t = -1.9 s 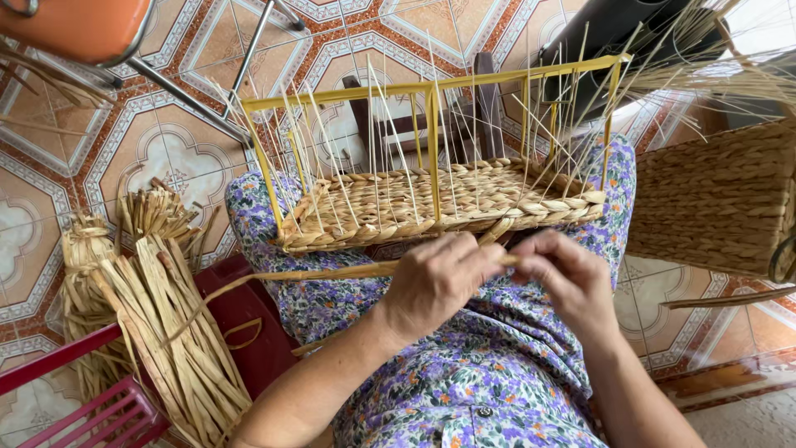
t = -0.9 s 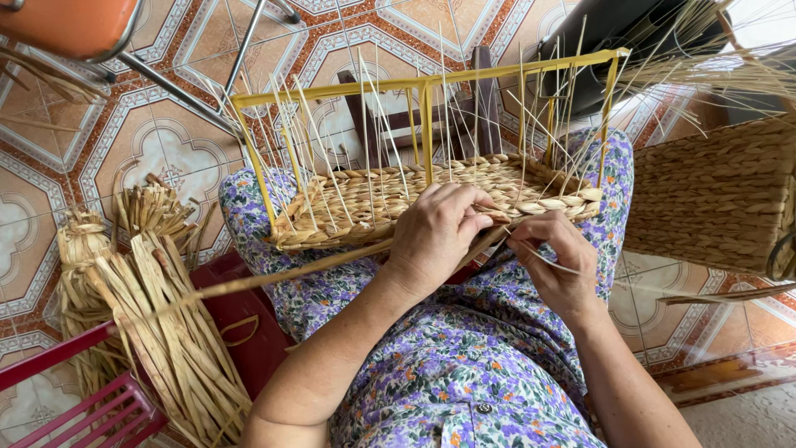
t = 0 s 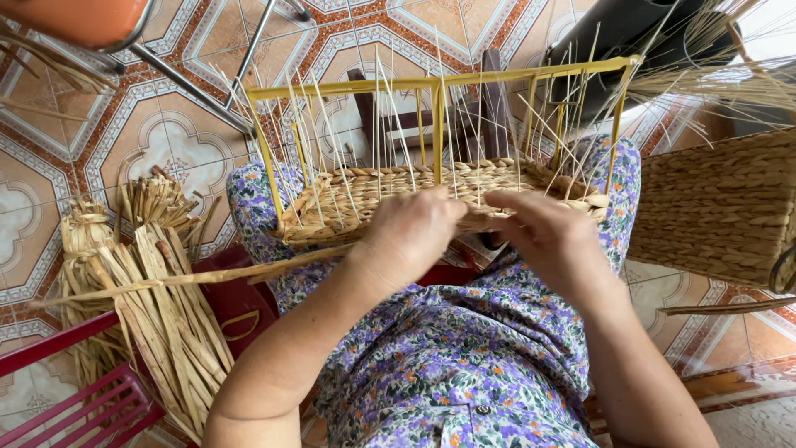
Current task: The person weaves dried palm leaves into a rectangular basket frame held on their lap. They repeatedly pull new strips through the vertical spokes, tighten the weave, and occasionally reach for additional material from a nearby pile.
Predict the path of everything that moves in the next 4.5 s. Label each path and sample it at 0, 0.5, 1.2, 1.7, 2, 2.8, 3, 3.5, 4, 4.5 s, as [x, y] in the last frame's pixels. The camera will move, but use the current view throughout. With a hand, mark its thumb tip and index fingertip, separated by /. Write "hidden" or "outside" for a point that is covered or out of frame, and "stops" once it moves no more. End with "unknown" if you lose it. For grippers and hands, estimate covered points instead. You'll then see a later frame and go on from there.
long dried palm strip: [224, 276] [245, 275] [251, 298] [260, 276] [167, 230] [191, 304] [270, 342] [234, 343] [223, 348] [251, 365]
short dried palm strip: [280, 269] [407, 170] [300, 248] [303, 247] [296, 244] [310, 314] [438, 220] [280, 237] [435, 89] [464, 111]
left hand: [442, 217]/[447, 221] [477, 200]/[482, 208] [417, 216]/[414, 202] [444, 209]/[449, 192] [460, 220]/[451, 196] [468, 236]/[447, 188] [423, 232]/[407, 220] [420, 225]/[430, 207] [427, 190]/[423, 155] [426, 206]/[421, 195]
right hand: [499, 225]/[496, 200] [498, 199]/[502, 192] [489, 196]/[490, 192] [470, 230]/[467, 190] [467, 215]/[473, 195] [459, 215]/[457, 207] [458, 200]/[463, 193] [466, 210]/[462, 194] [465, 191]/[472, 177] [457, 194]/[452, 182]

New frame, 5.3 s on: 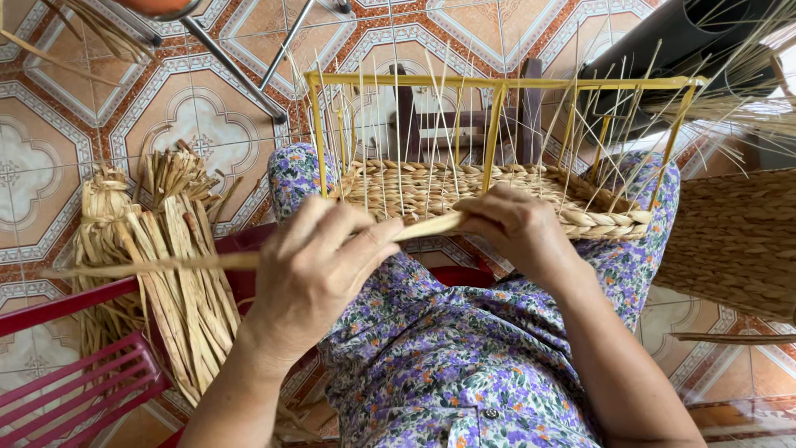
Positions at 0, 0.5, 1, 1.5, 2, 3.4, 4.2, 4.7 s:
long dried palm strip: [211, 263] [454, 39] [306, 243] [231, 293] [281, 339] [189, 227] [256, 255] [252, 288]
short dried palm strip: [388, 204] [305, 265] [313, 277] [377, 142] [364, 214] hidden [397, 138] [302, 222]
left hand: [397, 254]/[389, 228] [466, 173]/[466, 171] [432, 227]/[443, 211] [441, 203]/[428, 211] [461, 257]/[446, 218] [420, 250]/[408, 215] [411, 186]/[412, 192] [383, 231]/[389, 204]
right hand: [465, 219]/[459, 205] [482, 202]/[477, 195] [493, 194]/[485, 191] [452, 204]/[456, 196] [443, 211]/[440, 207] [427, 213]/[419, 205] [431, 203]/[429, 197] [418, 209]/[406, 198]

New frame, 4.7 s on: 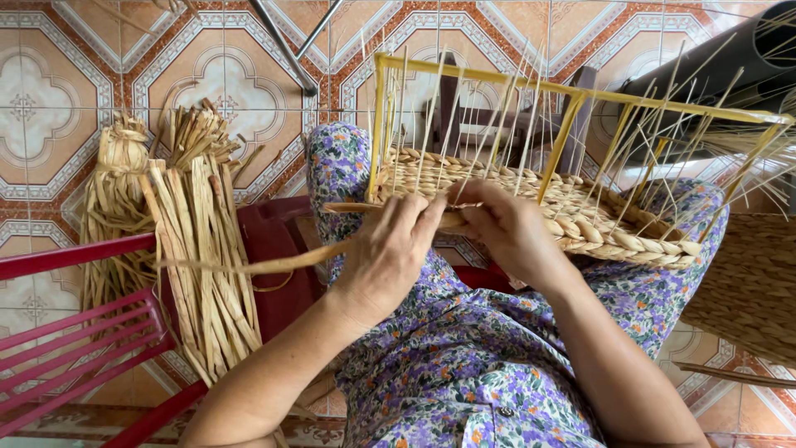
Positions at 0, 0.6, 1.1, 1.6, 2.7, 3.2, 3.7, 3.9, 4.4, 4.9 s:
rectangular woven basket with yellow frame: [542, 178] [540, 179] [539, 180] [542, 180] [548, 176] [531, 167] [558, 159] [564, 172] [563, 176] [556, 174]
long dried palm strip: [274, 265] [359, 78] [238, 183] [261, 244] [392, 226] [382, 234] [382, 234] [382, 234] [382, 234] hidden
short dried palm strip: [354, 208] hidden hidden hidden [379, 210] [367, 212] [367, 212] [367, 212] hidden hidden
wide long dried palm strip: hidden hidden hidden hidden hidden [170, 227] [165, 226] [150, 207] [290, 254] [269, 291]
left hand: [427, 229]/[439, 203] [433, 197]/[425, 200] [423, 234]/[423, 198] [416, 214]/[397, 194] [357, 211]/[361, 206] [201, 232]/[196, 235] [178, 232]/[171, 225] [145, 211]/[160, 193] [407, 274]/[407, 260] [423, 242]/[422, 218]
right hand: [468, 212]/[456, 199] [451, 198]/[458, 190] [439, 205]/[437, 200] [423, 207]/[418, 193] [420, 196]/[421, 187] unknown

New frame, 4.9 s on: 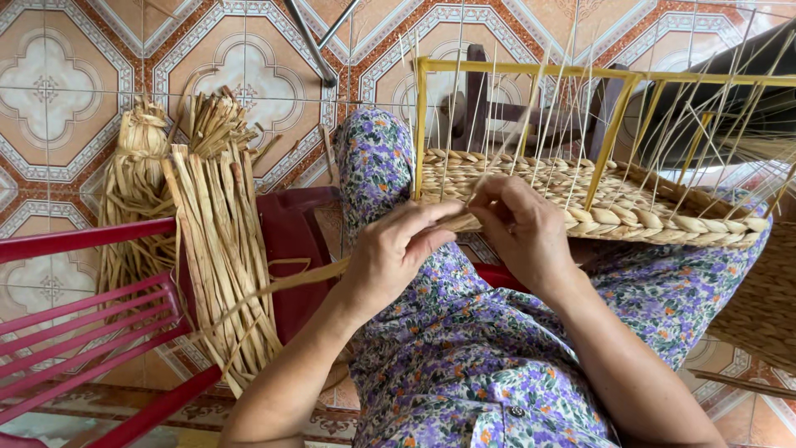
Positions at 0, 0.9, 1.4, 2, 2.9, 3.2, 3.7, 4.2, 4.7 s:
long dried palm strip: hidden hidden hidden hidden [445, 94] [328, 193] [314, 214] [284, 247] [384, 253]
wide long dried palm strip: [292, 281] [296, 199] [271, 258] [279, 289] [282, 298] [283, 295] [292, 194] [302, 88] [362, 114]
left hand: [449, 238]/[449, 213] [467, 221]/[452, 211] [430, 232]/[445, 210] [426, 210]/[420, 218] [435, 189]/[450, 198] [392, 208]/[390, 174] [405, 226]/[407, 199] [414, 224]/[404, 220] [395, 173]/[419, 165]
right hand: [480, 210]/[486, 191] [478, 243]/[479, 232] [486, 188]/[488, 192] [442, 216]/[448, 212] [452, 195]/[462, 199] [442, 212]/[439, 202] [428, 211]/[429, 196] [433, 198]/[437, 183] [430, 186]/[433, 185]

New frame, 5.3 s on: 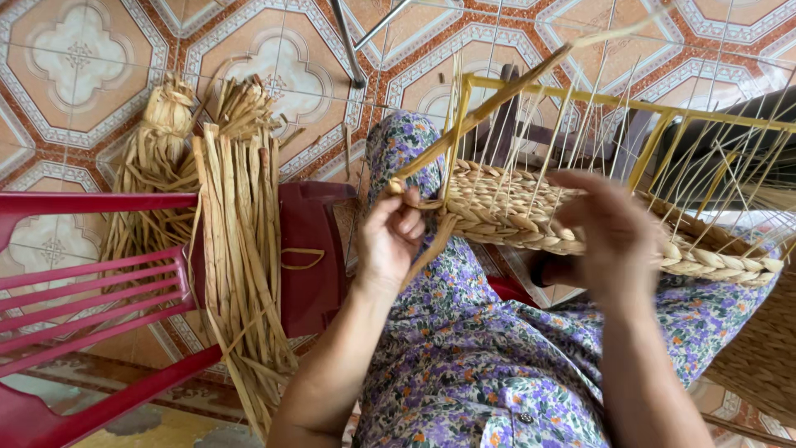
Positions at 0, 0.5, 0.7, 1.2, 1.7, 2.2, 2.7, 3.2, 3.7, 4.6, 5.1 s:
rectangular woven basket with yellow frame: [612, 197] [612, 194] [602, 199] [592, 204] [591, 189] [592, 196] [593, 194] [600, 197] [601, 202] [619, 221] [615, 216]
long dried palm strip: [427, 255] [427, 255] [427, 255] [427, 255] [427, 255] [299, 208] [214, 140] [282, 254] [290, 242] [555, 368] [544, 354]
wide long dried palm strip: [491, 103] [452, 96] [433, 116] [386, 126] [319, 159] [321, 160] [344, 135] [454, 127] [470, 149] [443, 46] [544, 77]
left hand: [397, 194]/[401, 191] [378, 165]/[368, 160] [342, 160]/[350, 157] [329, 151]/[342, 155] [394, 292]/[410, 285] [432, 224]/[422, 204] [412, 191]/[420, 193] [435, 192]/[447, 188] [427, 214]/[427, 190] [441, 207]/[464, 164] [460, 195]/[474, 181]
right hand: [583, 208]/[566, 192] [791, 269]/[782, 247] [783, 271]/[771, 252] [760, 283]/[740, 278] [666, 211]/[661, 200] [411, 199]/[438, 193] [400, 194]/[402, 191] [468, 182]/[472, 146] [473, 211]/[470, 193] [484, 234]/[501, 181] [492, 208]/[489, 190]

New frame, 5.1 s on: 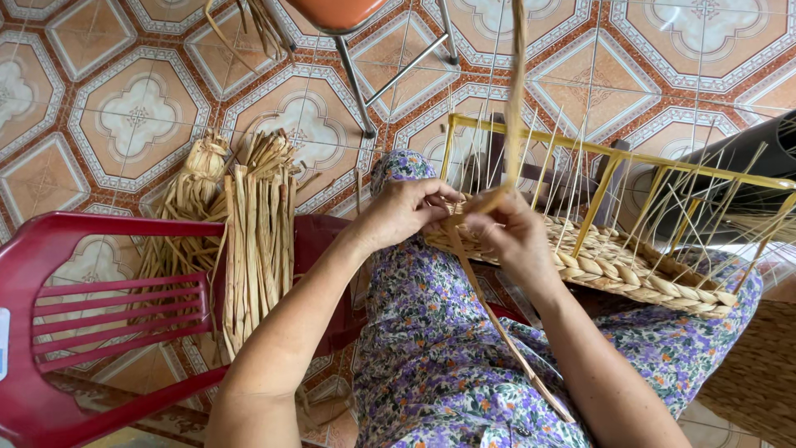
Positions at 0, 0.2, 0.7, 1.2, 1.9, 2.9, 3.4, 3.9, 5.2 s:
rectangular woven basket with yellow frame: [585, 230] [584, 225] [576, 214] [578, 216] [574, 212] [575, 212] [578, 213] [573, 210] [581, 217]
long dried palm strip: [500, 330] [496, 323] [488, 298] [492, 302] [458, 296] [514, 278] [516, 305] [510, 294] [533, 263]
wide long dried palm strip: [515, 112] [564, 125] [588, 241] [585, 240] [600, 188] [589, 218] [582, 243] [512, 245] [541, 234]
left hand: [446, 212]/[458, 200] [447, 215]/[456, 207] [436, 199]/[447, 200] [448, 215]/[448, 215] [449, 205]/[448, 205] [459, 217]/[460, 214] [464, 217]/[461, 219] [457, 203]/[449, 200] [487, 221]/[484, 225]
right hand: [471, 221]/[468, 205] [535, 214]/[531, 208] [620, 245]/[624, 272] [609, 210]/[600, 240] [469, 236]/[460, 233] [521, 225]/[511, 202] [499, 244]/[503, 226] [517, 271]/[532, 258] [566, 248]/[558, 236]

